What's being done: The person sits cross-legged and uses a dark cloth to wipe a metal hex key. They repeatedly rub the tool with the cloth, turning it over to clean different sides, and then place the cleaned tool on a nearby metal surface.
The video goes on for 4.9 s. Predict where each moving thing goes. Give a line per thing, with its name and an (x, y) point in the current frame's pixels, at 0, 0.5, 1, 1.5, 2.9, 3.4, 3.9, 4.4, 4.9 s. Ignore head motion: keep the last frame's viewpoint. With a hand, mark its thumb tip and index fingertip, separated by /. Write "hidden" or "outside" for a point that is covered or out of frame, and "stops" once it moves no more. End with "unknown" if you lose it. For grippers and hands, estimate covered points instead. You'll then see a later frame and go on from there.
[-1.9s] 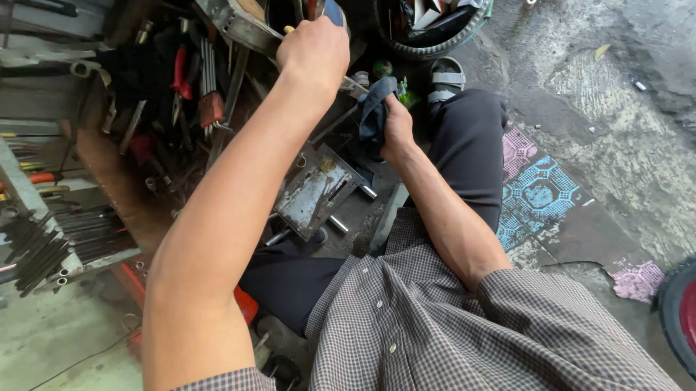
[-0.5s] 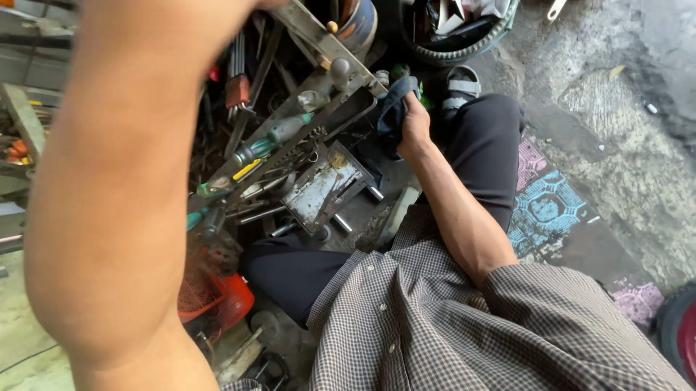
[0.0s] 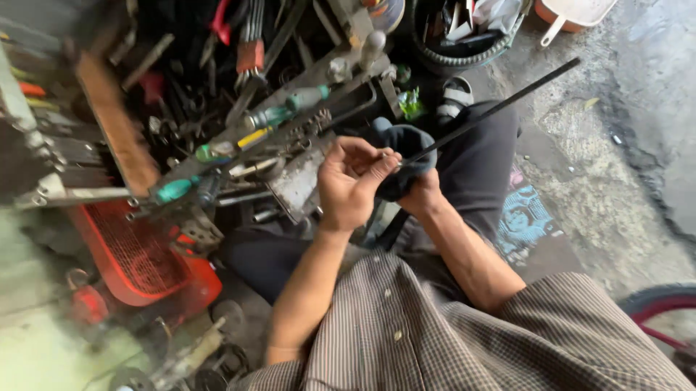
dark blue-gray cloth: (405, 154) (362, 194) (359, 161) (347, 183) (347, 166) (361, 216) (354, 193) (337, 187) (338, 241)
long metal hex key: (484, 113) (358, 147) (362, 202) (345, 219) (335, 194) (339, 201) (334, 190) (336, 206) (318, 214)
left hand: (389, 157)/(373, 149) (353, 209)/(336, 218) (335, 243)/(317, 254) (321, 257)/(307, 269) (323, 212)/(328, 209) (326, 212)/(328, 215) (323, 205)/(329, 212) (310, 215)/(326, 199) (307, 193)/(303, 191)
right hand: (410, 147)/(388, 142) (373, 193)/(363, 192) (383, 150)/(360, 160) (366, 157)/(348, 164) (352, 181)/(352, 182) (353, 176)/(348, 193) (351, 179)/(355, 185) (342, 183)/(336, 177) (342, 236)/(342, 230)

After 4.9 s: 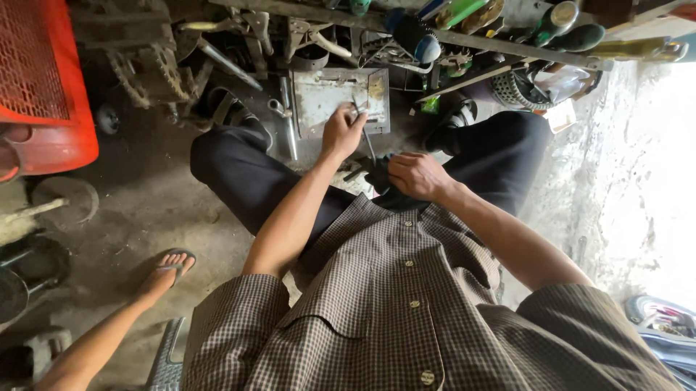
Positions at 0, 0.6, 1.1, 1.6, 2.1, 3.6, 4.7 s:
dark blue-gray cloth: (383, 179) (420, 135) (385, 158) (416, 118) (400, 137) (424, 126) (390, 118)
long metal hex key: (368, 141) (404, 149) (379, 135) (398, 146) (380, 139) (392, 99) hidden
left hand: (364, 114)/(352, 109) (394, 155)/(405, 168) (372, 120)/(377, 131) (386, 144)/(390, 161) (373, 122)/(363, 154) (380, 119)/(384, 122) (382, 129)/(387, 134)
right hand: (391, 176)/(396, 171) (424, 130)/(425, 129) (404, 155)/(407, 155) (420, 122)/(421, 122) (418, 132)/(420, 137) (453, 114)/(444, 116) (401, 109)/(394, 107)

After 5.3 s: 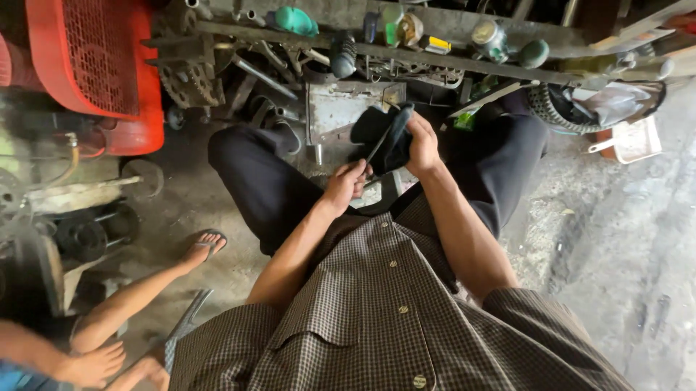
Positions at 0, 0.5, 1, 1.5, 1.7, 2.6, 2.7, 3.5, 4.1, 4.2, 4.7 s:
dark blue-gray cloth: (384, 136) (389, 127) (401, 125) (405, 114) (408, 110) (387, 135) (385, 134) (386, 122) (381, 118) (374, 127) (385, 125)
long metal hex key: (381, 143) (388, 145) (375, 138) (363, 150) (358, 155) (355, 156) (365, 151) (371, 141) (372, 152) (371, 148) hidden
left hand: (361, 160)/(367, 174) (371, 162)/(376, 175) (359, 154)/(351, 168) (355, 160)/(345, 168) (350, 160)/(338, 170) (340, 168)/(335, 178) (341, 170)/(339, 183) (357, 166)/(364, 175) (367, 172)/(371, 171) (367, 171)/(372, 171) (375, 163)/(364, 154)
right hand: (408, 117)/(399, 120) (409, 93)/(393, 106) (410, 99)/(400, 105) (422, 92)/(409, 99) (415, 101)/(405, 103) (386, 114)/(376, 120) (390, 111)/(376, 116) (390, 102)/(380, 112) (383, 115)/(376, 119) (385, 115)/(375, 123) (389, 119)/(380, 127)

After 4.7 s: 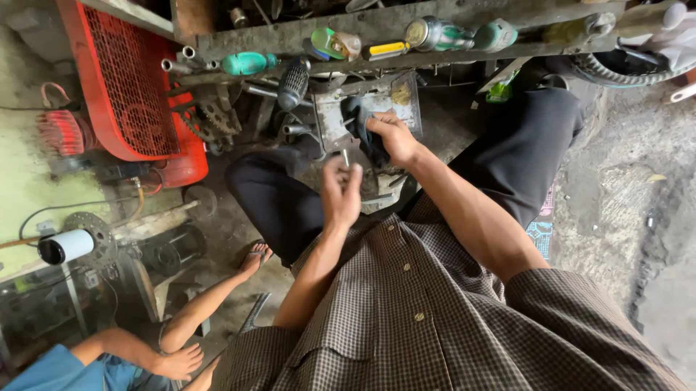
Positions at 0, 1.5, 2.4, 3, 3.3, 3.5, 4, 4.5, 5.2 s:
dark blue-gray cloth: (363, 128) (347, 141) (345, 143) (341, 149) (340, 153) (339, 157) (348, 159) (356, 155) (358, 150)
long metal hex key: hidden (340, 130) (309, 143) (290, 144) (288, 141) (292, 140) (290, 138) (286, 146) (310, 150)
left hand: (357, 167)/(349, 160) (336, 146)/(337, 162) (250, 155)/(274, 167) (301, 145)/(305, 138) (295, 143)/(299, 137) (296, 142)/(302, 136) (296, 144)/(299, 134) (297, 149)/(299, 139) (317, 152)/(319, 143)
right hand: (366, 122)/(359, 132) (344, 150)/(349, 144) (341, 155)/(346, 143) (343, 157)/(344, 147) (341, 162)/(341, 153) (340, 167)/(339, 156) (346, 166)/(339, 153) (349, 150)/(338, 141) (347, 149)/(345, 142)

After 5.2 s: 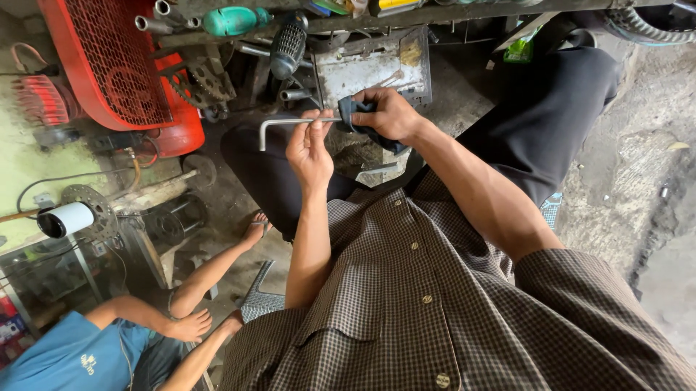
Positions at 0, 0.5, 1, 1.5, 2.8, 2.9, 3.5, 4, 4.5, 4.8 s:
dark blue-gray cloth: (361, 119) (362, 119) (354, 113) (351, 126) (386, 93) (387, 94) (378, 124) (376, 112) (379, 103) (378, 109)
long metal hex key: (309, 121) (324, 122) (312, 118) (316, 100) (341, 112) (341, 113) (349, 118) (341, 100) (344, 107) (330, 108)
left hand: (317, 123)/(319, 113) (330, 126)/(333, 117) (326, 122)/(327, 111) (330, 123)/(334, 113) (325, 136)/(337, 146) (323, 136)/(335, 146) (346, 126)/(342, 140) (334, 118)/(340, 136) (337, 122)/(345, 141) (346, 122)/(344, 141)
right hand: (350, 119)/(347, 111) (353, 121)/(350, 113) (352, 123)/(352, 113) (350, 131)/(353, 118) (394, 67)/(381, 76) (397, 65)/(383, 74) (379, 90)/(366, 104) (377, 89)/(367, 96) (378, 82)/(371, 93) (378, 81)/(370, 90)

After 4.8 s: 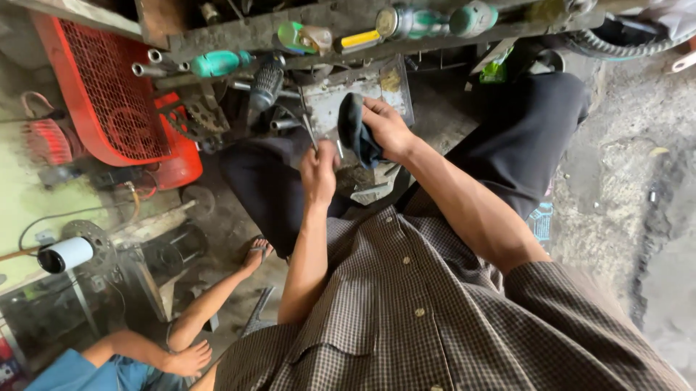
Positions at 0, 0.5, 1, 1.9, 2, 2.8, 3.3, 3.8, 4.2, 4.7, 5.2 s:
dark blue-gray cloth: (356, 128) (345, 119) (372, 144) (381, 132) (386, 128) (358, 153) (356, 182) (379, 144) (389, 115) (375, 131) (381, 107)
long metal hex key: (311, 130) (310, 121) (342, 123) (340, 136) (342, 130) (320, 136) (295, 151) (335, 132) (348, 135) (345, 141) (331, 140)
left hand: (327, 142)/(327, 160) (342, 129)/(331, 139) (368, 141)/(353, 151) (341, 150)/(333, 146) (340, 150)/(328, 142) (327, 139)/(322, 140) (288, 123)/(291, 131) (318, 138)/(322, 137) (346, 152)/(339, 173) (343, 160)/(346, 180) (333, 161)/(339, 185)
right hand: (354, 104)/(347, 112) (347, 125)/(347, 117) (347, 155)/(335, 145) (373, 150)/(358, 129) (370, 148)/(357, 126) (346, 162)/(341, 156) (354, 204)/(339, 192) (367, 168)/(357, 147) (370, 145)/(364, 118) (356, 131)/(351, 124) (362, 136)/(362, 122)

